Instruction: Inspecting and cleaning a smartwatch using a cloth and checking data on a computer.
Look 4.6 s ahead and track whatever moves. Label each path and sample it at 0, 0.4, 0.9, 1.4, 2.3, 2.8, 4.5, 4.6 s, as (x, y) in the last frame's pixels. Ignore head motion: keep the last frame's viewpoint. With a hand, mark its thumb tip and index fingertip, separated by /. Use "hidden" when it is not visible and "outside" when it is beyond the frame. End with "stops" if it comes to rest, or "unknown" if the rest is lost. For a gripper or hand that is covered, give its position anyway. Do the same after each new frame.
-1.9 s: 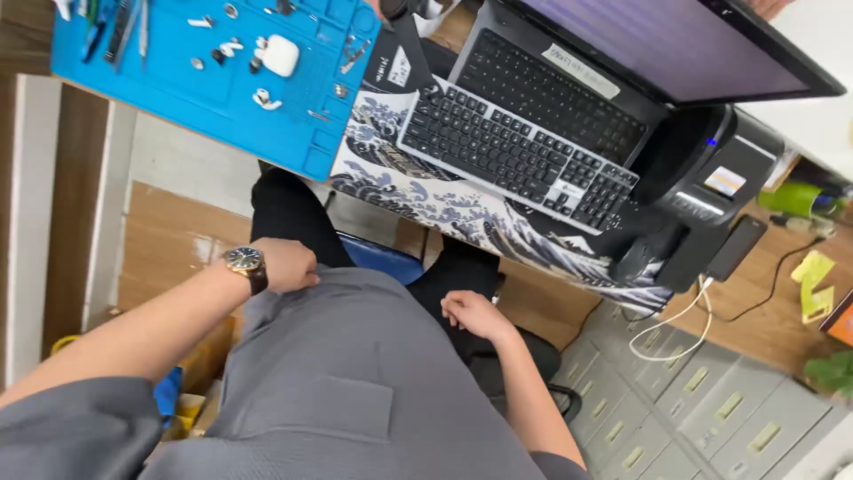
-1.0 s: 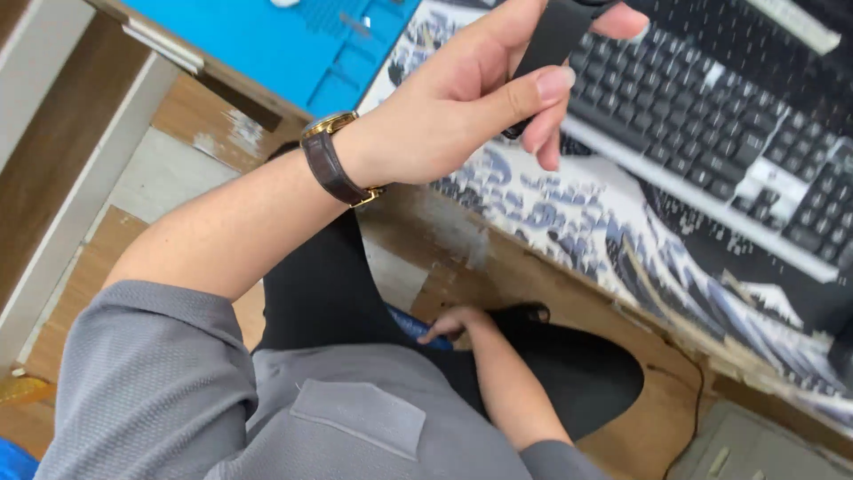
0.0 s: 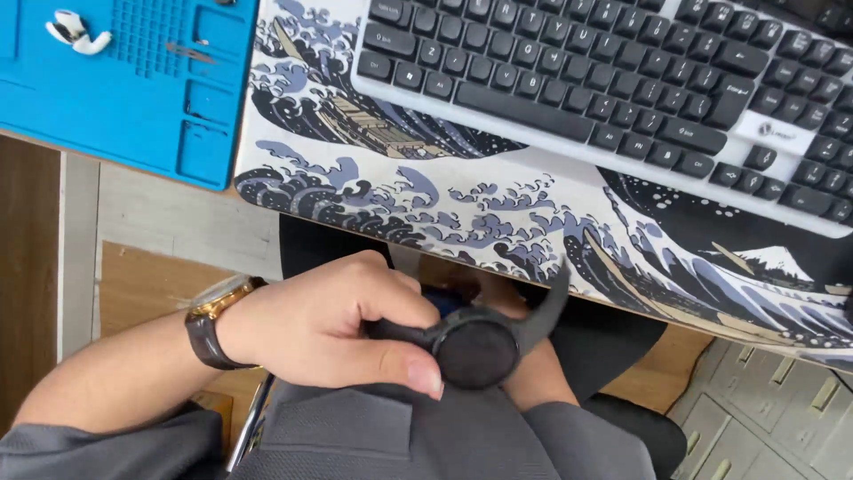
black smartwatch: (476, 351) (466, 321) (455, 345) (476, 341) (517, 378) (510, 363) (511, 341) (511, 341)
blue-seated chair: (444, 303) (434, 296) (423, 289) stops
left hand: (434, 382)/(413, 386) (419, 300)/(424, 298) (340, 402)/(415, 326) (426, 417)/(443, 322) (472, 426)/(489, 336) (471, 417)/(488, 327) (469, 387)/(477, 316) (470, 387)/(477, 316)
right hand: (449, 223)/(461, 218) (495, 259)/(459, 291) (428, 406)/(433, 368) (442, 406)/(455, 360) (444, 404)/(445, 396) (447, 408)/(450, 398) (449, 370)/(459, 372) (448, 367)/(459, 372)

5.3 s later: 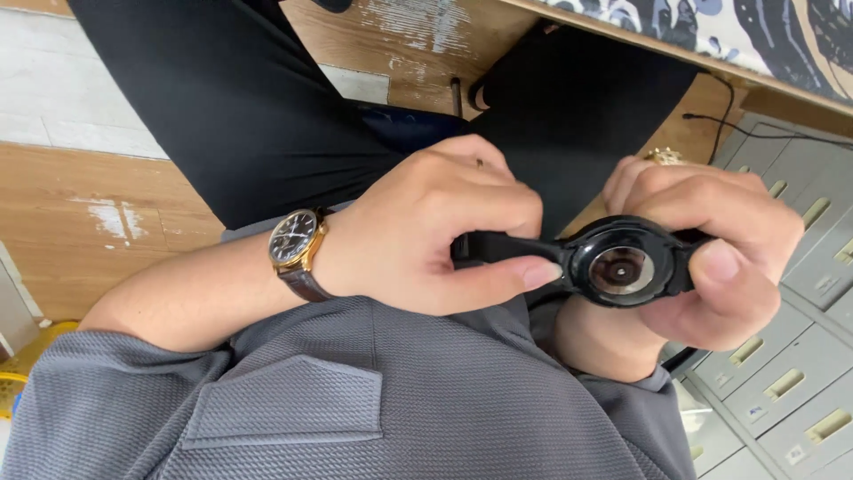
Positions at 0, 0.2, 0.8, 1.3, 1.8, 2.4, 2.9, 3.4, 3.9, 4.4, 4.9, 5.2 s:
black smartwatch: (620, 264) (614, 271) (611, 259) (601, 254) (547, 167) hidden outside outside outside outside outside outside
left hand: (540, 275)/(532, 257) (545, 287)/(575, 258) (547, 267)/(578, 253) (538, 251)/(577, 243) (492, 110)/(505, 129) unknown
right hand: (700, 242)/(623, 245) (695, 226)/(615, 251) (694, 222)/(623, 248) (679, 216)/(617, 247) (593, 177)/(627, 166) outside outside outside outside (601, 69)/outside (631, 138)/outside (635, 128)/outside

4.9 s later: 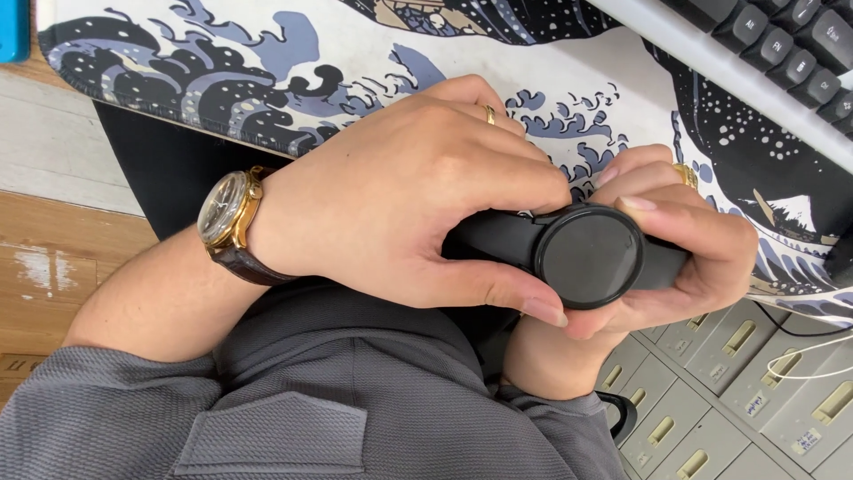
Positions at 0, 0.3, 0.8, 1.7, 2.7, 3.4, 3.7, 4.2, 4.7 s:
black smartwatch: (589, 256) (589, 254) (593, 250) (593, 237) (557, 216) (561, 222) (581, 201) (501, 142) (496, 140)
left hand: (559, 319)/(518, 238) (557, 311)/(521, 235) (529, 266)/(524, 237) (518, 250)/(509, 222) (564, 186)/(497, 202) (562, 146)/(485, 192) (551, 145)/(518, 170) (494, 178)/(503, 85) (498, 163)/(505, 75)
right hand: (563, 329)/(642, 213) (565, 326)/(641, 208) (559, 323)/(659, 217) (563, 308)/(657, 202) (516, 259)/(632, 198) (517, 284)/(624, 192) (496, 246)/(593, 159) outside outside

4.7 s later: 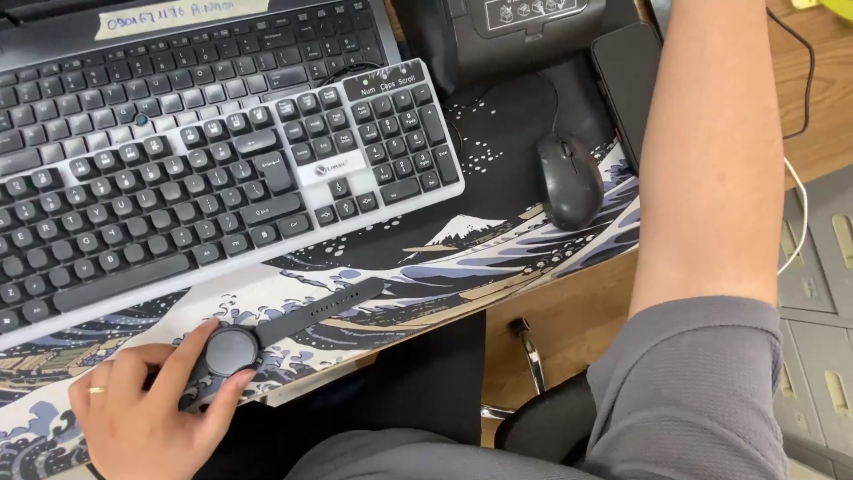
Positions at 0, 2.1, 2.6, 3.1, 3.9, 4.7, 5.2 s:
black smartwatch: (231, 352) (216, 359) (214, 358) (212, 358) (208, 363) stops
white cleaning cloth: hidden (226, 374) (220, 356) (198, 376) (205, 360) (250, 380) (253, 335)
left hand: (246, 361)/(202, 320) (237, 378)/(182, 349) unknown
right hand: outside/(708, 19) (240, 359)/(227, 364) (216, 349)/(209, 343) (209, 379)/(207, 373) (210, 354)/(200, 346) (266, 374)/(260, 378) (260, 347)/(253, 324)

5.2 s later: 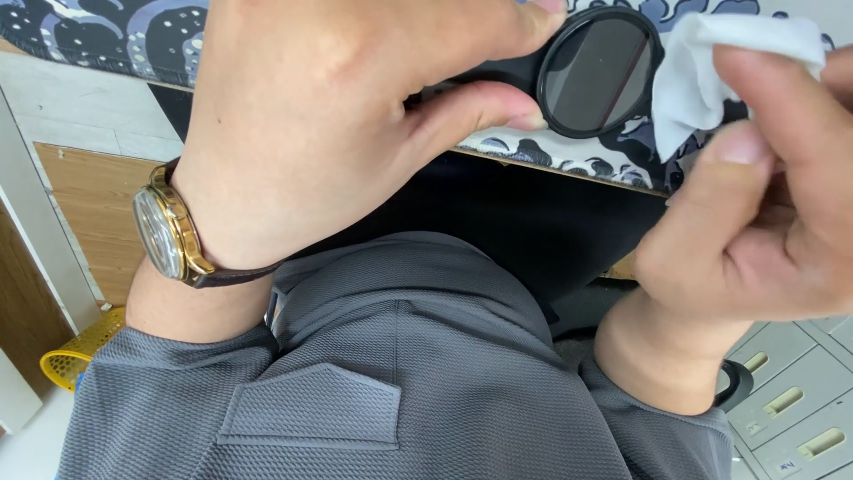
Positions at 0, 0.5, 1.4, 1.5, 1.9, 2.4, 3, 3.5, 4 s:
black smartwatch: (600, 72) (595, 75) (591, 78) (589, 94) (587, 102) (609, 188) (576, 354) (545, 356) (543, 351)
white cleaning cloth: (720, 69) (711, 50) (708, 41) (712, 50) (713, 62) (721, 116) (686, 298) (674, 299) (675, 298)
left hand: (553, 91)/(532, 20) (544, 90)/(525, 23) (511, 120)/(536, 29) (514, 119)/(529, 42) (519, 119)/(540, 44) (556, 224)/(638, 143) (485, 382)/(586, 308) (455, 408)/(524, 340) (466, 398)/(529, 364)
right hand: (738, 108)/(727, 44) (565, 130)/(670, 51) (559, 140)/(679, 55) (560, 144)/(676, 69) (558, 150)/(690, 68) (578, 248)/(735, 160) (586, 380)/(672, 301) (538, 359)/(683, 293) (556, 328)/(664, 329)

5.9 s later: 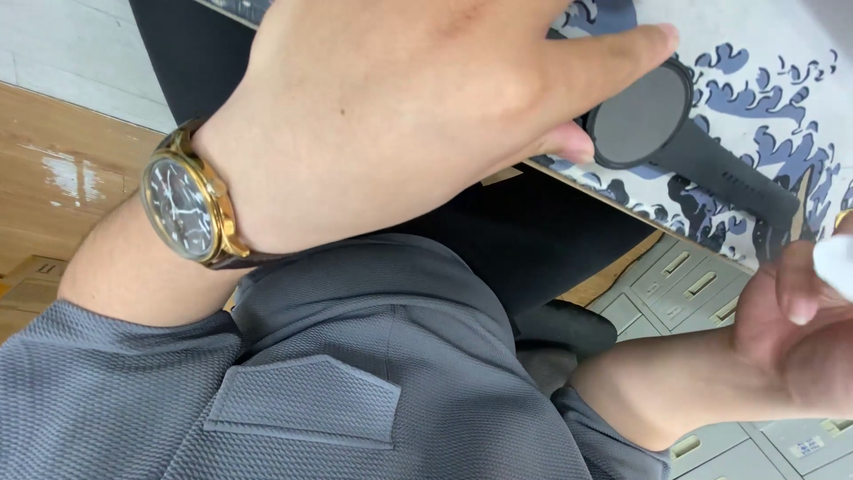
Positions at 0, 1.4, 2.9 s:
black smartwatch: (640, 111) (658, 98) (658, 98)
white cleaning cloth: (836, 263) (573, 339) (739, 307)
left hand: (573, 135)/(635, 39) (595, 334)/(591, 310) (606, 224)/(533, 183)
right hand: outside/(852, 267) (565, 326)/(586, 279) (704, 297)/(680, 282)

